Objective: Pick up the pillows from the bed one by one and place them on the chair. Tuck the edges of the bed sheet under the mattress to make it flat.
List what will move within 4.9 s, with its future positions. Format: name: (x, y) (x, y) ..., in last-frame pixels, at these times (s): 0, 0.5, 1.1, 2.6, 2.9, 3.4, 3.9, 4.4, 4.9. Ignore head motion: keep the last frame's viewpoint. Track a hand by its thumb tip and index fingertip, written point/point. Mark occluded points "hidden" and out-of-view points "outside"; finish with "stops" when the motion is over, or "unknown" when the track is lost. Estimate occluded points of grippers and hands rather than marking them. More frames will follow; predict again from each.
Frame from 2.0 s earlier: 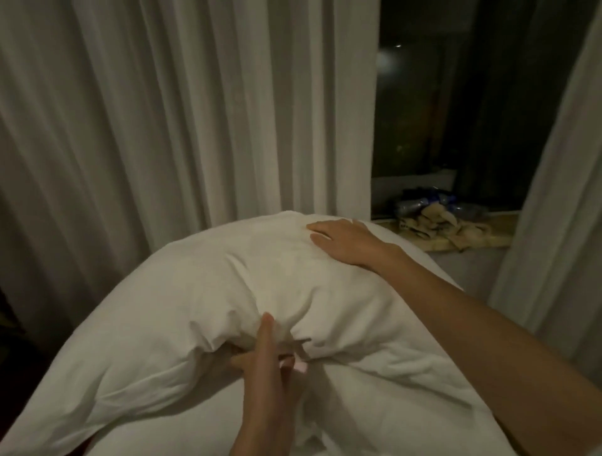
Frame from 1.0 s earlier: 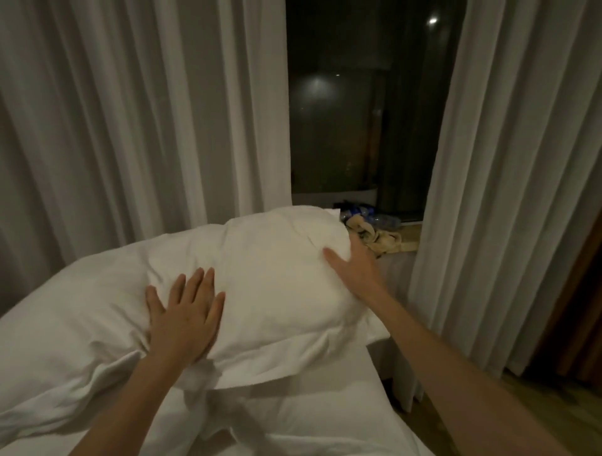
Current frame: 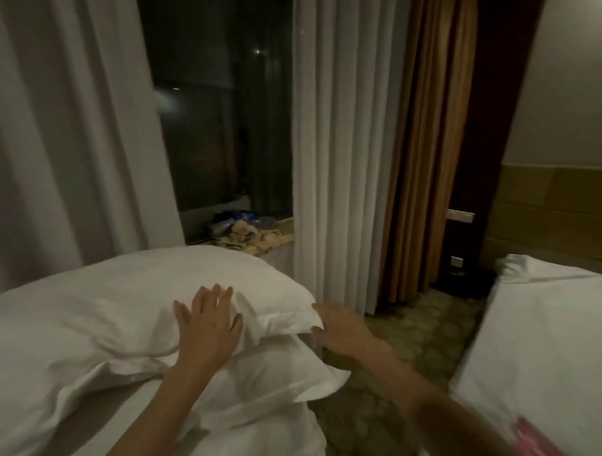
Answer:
white bed sheet: (546, 348) (546, 348) (546, 348) outside outside outside outside outside outside
left hand: (239, 308)/(228, 280) (432, 362)/(424, 334) outside outside (397, 455)/outside outside outside outside outside
right hand: (310, 325)/(313, 305) (463, 380)/(460, 362) outside outside outside outside outside outside outside

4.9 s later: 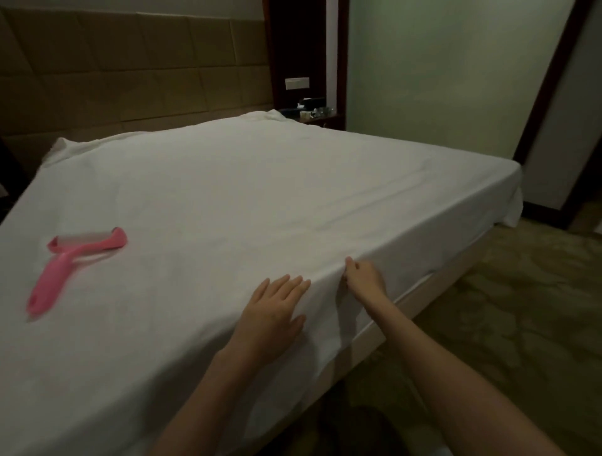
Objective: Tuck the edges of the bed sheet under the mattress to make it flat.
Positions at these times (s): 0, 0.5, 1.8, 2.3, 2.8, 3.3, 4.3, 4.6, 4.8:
white bed sheet: (230, 207) (292, 192) (359, 174) (372, 175) (376, 172) (376, 172) (365, 179) (361, 181) (361, 183)
left hand: (302, 318)/(305, 288) (373, 260)/(372, 242) (474, 196)/(477, 182) (477, 203)/(479, 191) (471, 207)/(480, 195) (480, 202)/(488, 194) unknown
right hand: (348, 256)/(347, 276) (361, 290)/(362, 307) (489, 185)/(481, 197) (499, 199)/(493, 218) (518, 224)/(515, 230) (488, 196)/(501, 187) unknown

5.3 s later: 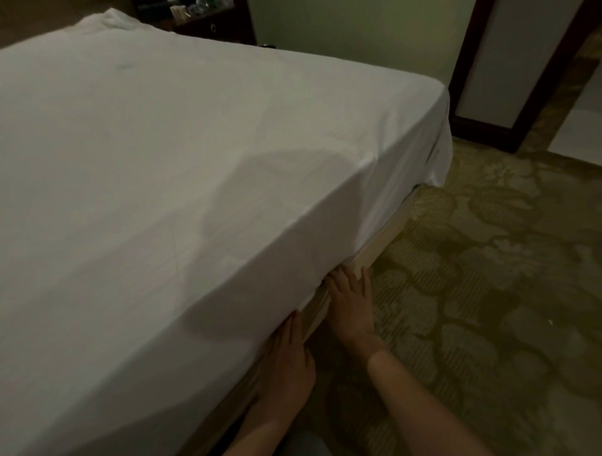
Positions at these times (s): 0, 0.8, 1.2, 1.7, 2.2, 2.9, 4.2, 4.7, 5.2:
white bed sheet: (165, 160) (190, 150) (146, 168) (53, 226) (17, 249) outside outside outside outside
left hand: (309, 387)/(299, 335) (336, 309)/(319, 271) (286, 383)/(281, 351) (220, 432)/(207, 386) (225, 423)/(209, 380) outside outside outside outside
right hand: (336, 320)/(329, 289) (361, 268)/(356, 235) (313, 345)/(294, 323) (291, 379)/(280, 348) (234, 441)/(229, 395) outside outside outside outside

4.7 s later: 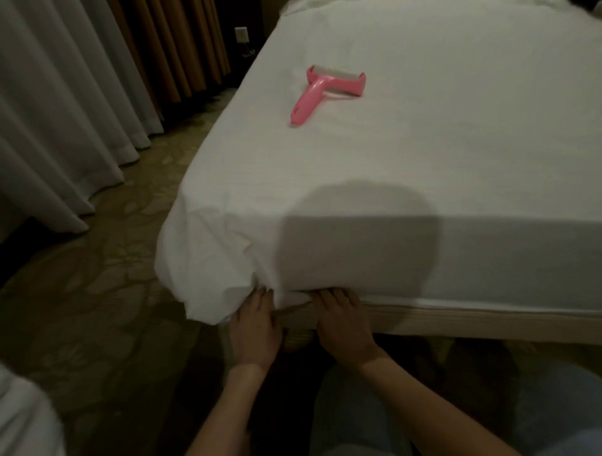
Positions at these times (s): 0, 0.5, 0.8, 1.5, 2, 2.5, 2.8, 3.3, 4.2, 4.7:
white bed sheet: (414, 122) (392, 129) (384, 134) (355, 119) (324, 130) (333, 142) (334, 144) (330, 148) (318, 155) (382, 132)
left hand: (273, 325)/(270, 294) (238, 305)/(240, 283) (230, 306)/(240, 279) (207, 270)/(203, 276) (237, 293)/(238, 287) (234, 315)/(233, 297) (223, 305)/(228, 289) (242, 294)/(245, 275) (221, 305)/(228, 290) (261, 324)/(242, 303)
right hand: (323, 330)/(317, 306) (296, 337)/(285, 303) (280, 316)/(276, 292) (181, 213)/(183, 183) (182, 214)/(188, 188) (228, 306)/(218, 295) (260, 322)/(246, 298) (274, 337)/(254, 302) (263, 336)/(250, 299) (278, 331)/(277, 305)

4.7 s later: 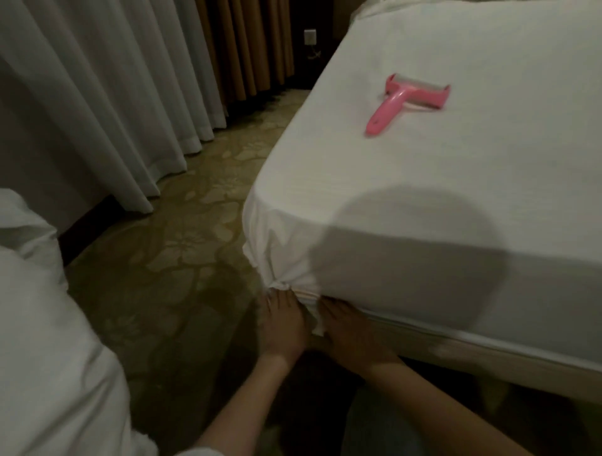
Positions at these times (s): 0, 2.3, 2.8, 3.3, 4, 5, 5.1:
white bed sheet: (461, 150) outside stops

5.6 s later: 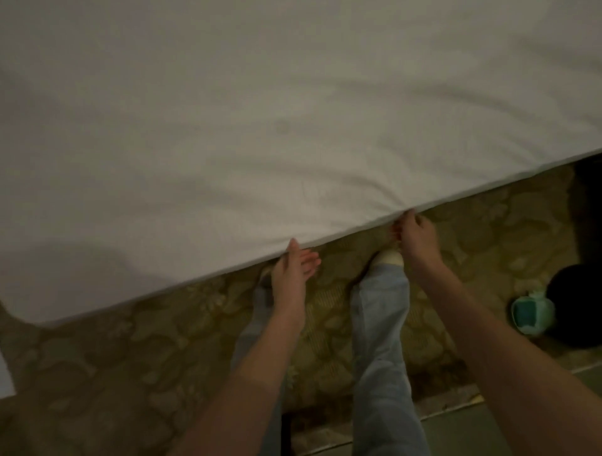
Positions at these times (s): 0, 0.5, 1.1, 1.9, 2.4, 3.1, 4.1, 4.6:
white bed sheet: (273, 113) (280, 122) (307, 94) outside outside outside outside outside
left hand: (294, 243)/(312, 252) (295, 247)/(314, 250) (408, 220)/(424, 237) outside outside outside outside outside
right hand: (406, 208)/(391, 225) (437, 190)/(422, 211) (532, 168)/(500, 185) outside outside outside outside outside

